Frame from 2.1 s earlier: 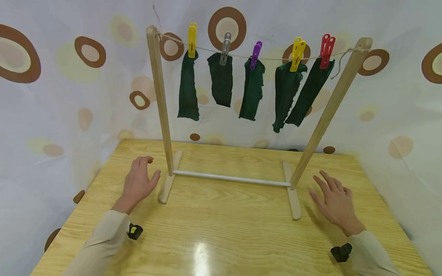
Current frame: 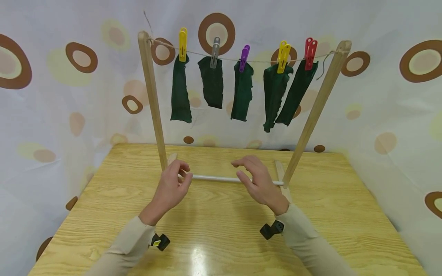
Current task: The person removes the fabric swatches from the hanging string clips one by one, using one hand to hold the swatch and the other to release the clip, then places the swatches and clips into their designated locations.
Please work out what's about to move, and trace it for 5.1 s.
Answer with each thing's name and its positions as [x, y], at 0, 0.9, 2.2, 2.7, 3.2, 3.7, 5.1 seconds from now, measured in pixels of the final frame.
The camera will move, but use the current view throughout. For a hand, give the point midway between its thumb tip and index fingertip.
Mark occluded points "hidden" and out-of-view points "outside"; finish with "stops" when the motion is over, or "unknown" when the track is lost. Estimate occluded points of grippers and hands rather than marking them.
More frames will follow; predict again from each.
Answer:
left hand: [198, 170] [200, 168] [196, 153] [192, 142] [192, 129] [190, 122] [187, 85]
right hand: [238, 166] [223, 160] [210, 137] [203, 128] [204, 117] [203, 100] [188, 45]

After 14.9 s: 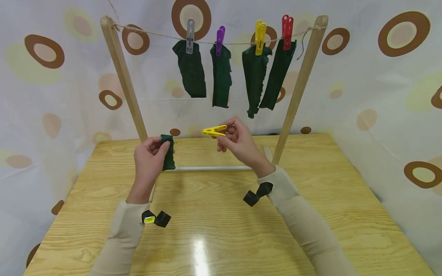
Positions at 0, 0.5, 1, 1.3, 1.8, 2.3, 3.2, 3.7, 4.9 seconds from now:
long dark green fabric swatch: [169, 153] [168, 160] [168, 169] [167, 175] [164, 185] [164, 196] [167, 196] [166, 197] [161, 205]
yellow clothespin: [215, 131] [225, 146] [234, 157] [241, 164] [258, 173] [259, 182] [261, 190] [260, 192] [259, 196]
left hand: [175, 141] [175, 148] [176, 157] [175, 161] [171, 169] [171, 181] [170, 196] [171, 198] [170, 169]
right hand: [224, 133] [235, 147] [242, 157] [249, 164] [264, 172] [266, 181] [267, 188] [268, 190] [263, 182]

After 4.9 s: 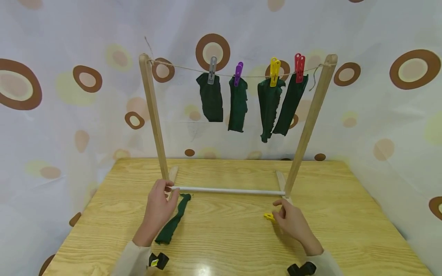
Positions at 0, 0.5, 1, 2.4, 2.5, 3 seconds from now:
left hand: [184, 185] [195, 174] [200, 163] [214, 123] [215, 121] [215, 112]
right hand: [275, 205] [267, 192] [261, 174] [254, 117] [253, 114] [242, 96]

